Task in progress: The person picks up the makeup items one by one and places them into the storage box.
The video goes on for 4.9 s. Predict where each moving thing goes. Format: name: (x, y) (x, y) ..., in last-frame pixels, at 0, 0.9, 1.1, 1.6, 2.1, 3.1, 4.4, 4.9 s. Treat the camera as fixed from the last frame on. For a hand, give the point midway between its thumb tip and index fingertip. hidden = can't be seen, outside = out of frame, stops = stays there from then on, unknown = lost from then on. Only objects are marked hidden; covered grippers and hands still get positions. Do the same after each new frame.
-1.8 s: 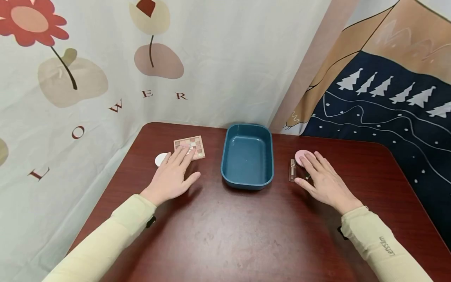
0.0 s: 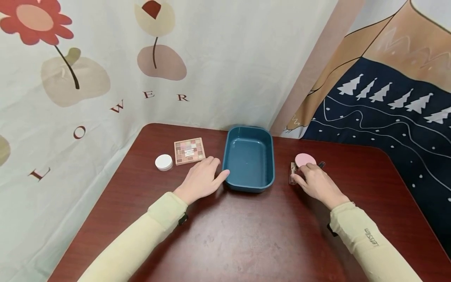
gold lipstick tube: (292, 173) (292, 173) (292, 173) (291, 171) (289, 171) (290, 167) (280, 163) (272, 164)
right hand: (291, 175) (289, 177) (288, 177) (286, 176) (286, 175) (289, 172) (279, 166) (270, 167)

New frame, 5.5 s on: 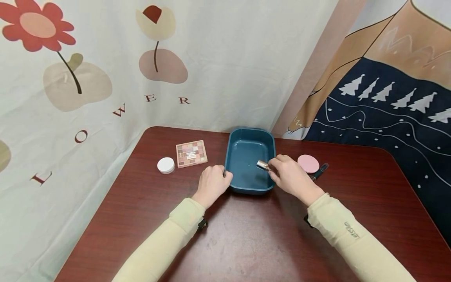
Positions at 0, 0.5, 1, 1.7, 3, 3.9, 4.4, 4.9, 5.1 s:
gold lipstick tube: (265, 166) (259, 169) (255, 176) (253, 183) (252, 187) stops
right hand: (263, 170) (256, 173) (251, 178) (250, 184) (247, 184) (260, 170) (271, 168) (278, 166) (283, 166)

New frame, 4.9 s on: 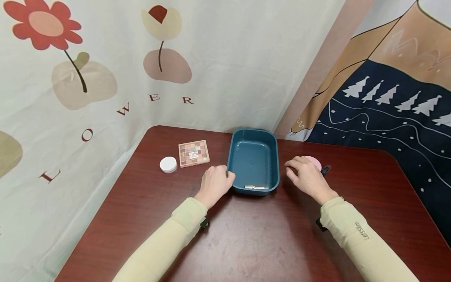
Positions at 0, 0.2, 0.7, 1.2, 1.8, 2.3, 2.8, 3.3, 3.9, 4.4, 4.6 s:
right hand: (281, 167) (285, 167) (294, 169) (302, 172) (307, 173) (310, 175) (311, 176) (312, 180) (315, 179) (317, 181) (317, 183)

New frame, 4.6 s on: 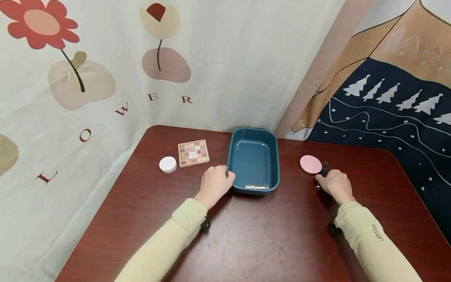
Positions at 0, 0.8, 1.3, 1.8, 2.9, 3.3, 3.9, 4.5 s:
black makeup pen: (322, 175) (320, 168) (316, 165) (314, 164) (307, 162) (304, 161) (298, 161) (291, 159)
right hand: (317, 182) (314, 176) (312, 173) (309, 171) (304, 168) (300, 167) (295, 167) (288, 167)

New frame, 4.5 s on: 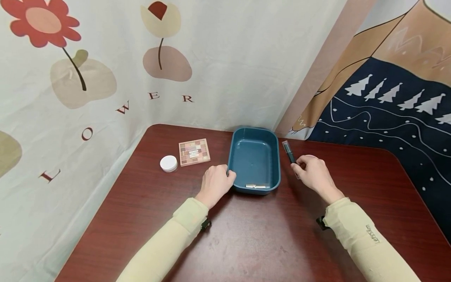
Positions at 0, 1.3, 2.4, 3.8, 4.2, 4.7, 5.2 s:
black makeup pen: (292, 159) (277, 156) (270, 158) (260, 161) (259, 163) (257, 168) (255, 170)
right hand: (289, 166) (275, 163) (268, 163) (258, 168) (257, 170) (255, 172) (254, 175)

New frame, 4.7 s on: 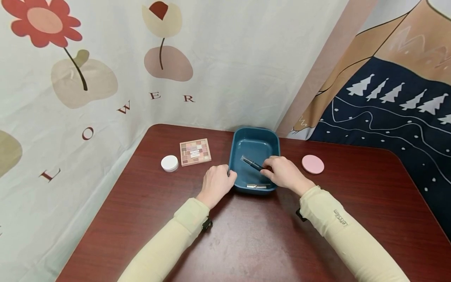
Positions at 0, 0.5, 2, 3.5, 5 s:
black makeup pen: (258, 168) (256, 170) (254, 179) stops
right hand: (256, 172) (255, 175) (256, 182) (257, 179) (274, 161)

